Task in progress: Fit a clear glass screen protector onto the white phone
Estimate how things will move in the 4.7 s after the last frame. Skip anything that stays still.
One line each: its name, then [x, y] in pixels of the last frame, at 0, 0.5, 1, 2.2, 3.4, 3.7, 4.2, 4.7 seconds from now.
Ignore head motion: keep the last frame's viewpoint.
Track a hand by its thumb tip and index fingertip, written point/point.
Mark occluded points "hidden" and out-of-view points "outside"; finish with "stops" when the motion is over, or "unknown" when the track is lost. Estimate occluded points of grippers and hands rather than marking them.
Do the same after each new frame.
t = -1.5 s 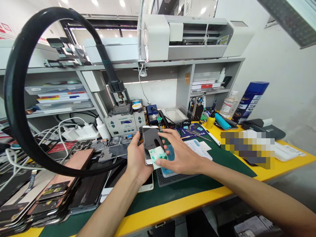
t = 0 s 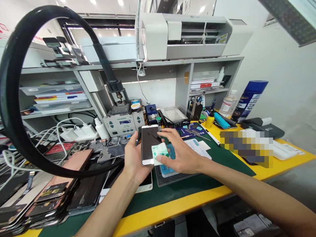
white smartphone: [151, 144] [151, 145] [154, 145] [158, 148] [161, 150] [162, 152] [162, 153] [163, 154]
green and white wipe packet: [160, 153] [161, 151] [162, 149] [165, 142] [170, 134] [171, 133] stops
left hand: [140, 132]/[157, 132] [141, 132]/[156, 134] [143, 133]/[158, 134] [148, 132]/[163, 135] [152, 133]/[168, 138] [153, 133]/[169, 138] [155, 133]/[171, 140] [157, 134]/[173, 140]
right hand: [158, 159]/[157, 134] [159, 156]/[158, 134] [160, 154]/[158, 133] [163, 144]/[164, 127] [168, 134]/[167, 125] [168, 131]/[167, 128] [170, 128]/[171, 135] [171, 128]/[173, 136]

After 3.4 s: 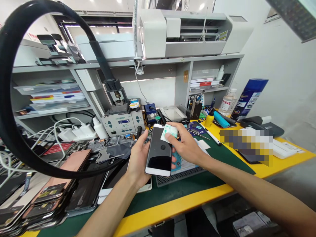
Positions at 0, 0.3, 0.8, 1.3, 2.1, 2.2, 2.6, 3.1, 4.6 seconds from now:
white smartphone: [160, 150] [161, 152] [161, 152] [163, 154] [166, 158] [166, 158] [167, 159] [168, 155] [159, 131]
green and white wipe packet: [169, 134] [170, 132] [172, 131] [172, 130] [170, 133] [169, 132] [165, 132] [162, 131] [156, 142]
left hand: [151, 132]/[167, 137] [152, 133]/[169, 138] [154, 133]/[170, 139] [156, 134]/[172, 139] [159, 136]/[179, 148] [160, 138]/[179, 149] [166, 144]/[179, 155] [162, 139]/[179, 150] [154, 123]/[166, 121]
right hand: [167, 134]/[166, 124] [167, 131]/[166, 128] [169, 127]/[171, 134] [170, 128]/[172, 135] [168, 129]/[168, 132] [168, 129]/[168, 130] [168, 129]/[168, 129] [163, 128]/[167, 126] [158, 147]/[162, 124]

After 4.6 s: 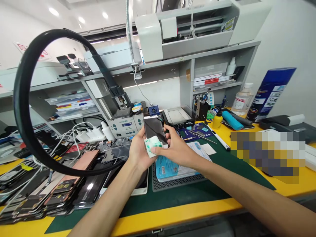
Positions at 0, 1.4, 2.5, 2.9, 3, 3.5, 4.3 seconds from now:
white smartphone: [155, 134] [154, 142] [159, 156] [140, 138] [134, 133] [141, 135] [154, 140]
green and white wipe packet: [153, 145] [168, 125] [166, 130] [175, 124] [172, 131] [163, 144] hidden
left hand: [150, 126]/[163, 123] [151, 130]/[163, 132] [159, 136]/[172, 150] [137, 125]/[152, 128] [130, 123]/[144, 123] [136, 126]/[148, 123] [154, 129]/[163, 134]
right hand: [152, 150]/[160, 126] [166, 127]/[163, 123] [165, 127]/[175, 133] [170, 123]/[178, 127] [168, 129]/[176, 133] [164, 136]/[166, 127] [164, 127]/[164, 127]

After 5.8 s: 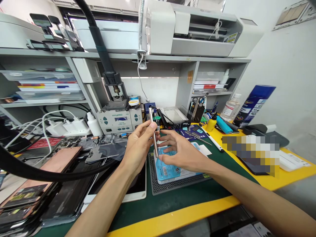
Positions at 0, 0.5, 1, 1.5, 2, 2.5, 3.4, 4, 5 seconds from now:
white smartphone: [154, 134] [155, 134] [158, 136] [160, 137] [164, 138] [168, 140] [170, 140] stops
left hand: [155, 124]/[155, 122] [156, 124]/[156, 123] [159, 127]/[157, 124] [163, 130]/[158, 124] [169, 136]/[162, 122] [173, 142]/[166, 123] [176, 142]/[167, 124] stops
right hand: [159, 157]/[159, 132] [161, 157]/[159, 131] [163, 154]/[160, 130] [164, 149]/[163, 127] [174, 132]/[171, 120] [179, 130]/[172, 128] [180, 132]/[176, 131] [179, 132]/[178, 131] [181, 134]/[177, 118]

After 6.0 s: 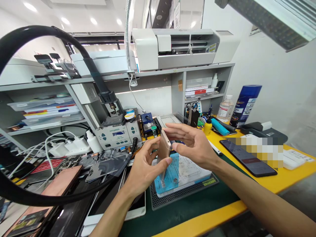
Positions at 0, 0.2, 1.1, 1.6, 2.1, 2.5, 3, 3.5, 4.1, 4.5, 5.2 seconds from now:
right hand: [171, 146]/[164, 124] [171, 146]/[164, 124] [171, 147]/[164, 128] [171, 147]/[165, 130] [172, 146]/[164, 130] [172, 146]/[164, 131] stops

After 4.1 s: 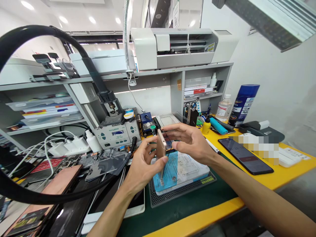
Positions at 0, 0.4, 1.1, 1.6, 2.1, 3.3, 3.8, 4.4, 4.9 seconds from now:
white smartphone: [161, 151] [160, 151] [160, 152] [159, 151] [156, 150] [141, 146] [152, 166] [164, 170] [171, 174]
clear glass screen protector: [167, 150] [167, 150] [167, 150] [165, 151] [162, 150] [158, 143] [167, 136] [164, 137] [159, 146]
left hand: [167, 155]/[161, 139] [166, 155]/[160, 140] [165, 155]/[159, 140] [163, 157]/[160, 140] [161, 160]/[156, 141] [142, 140]/[144, 135] [149, 153]/[163, 156] [167, 177]/[154, 165] [149, 174]/[150, 177]
right hand: [170, 145]/[163, 130] [170, 146]/[163, 130] [171, 146]/[163, 132] [165, 152]/[160, 134] [160, 156]/[159, 127] [159, 160]/[155, 134] [165, 144]/[161, 126] [160, 149]/[159, 130] [157, 155]/[159, 130]

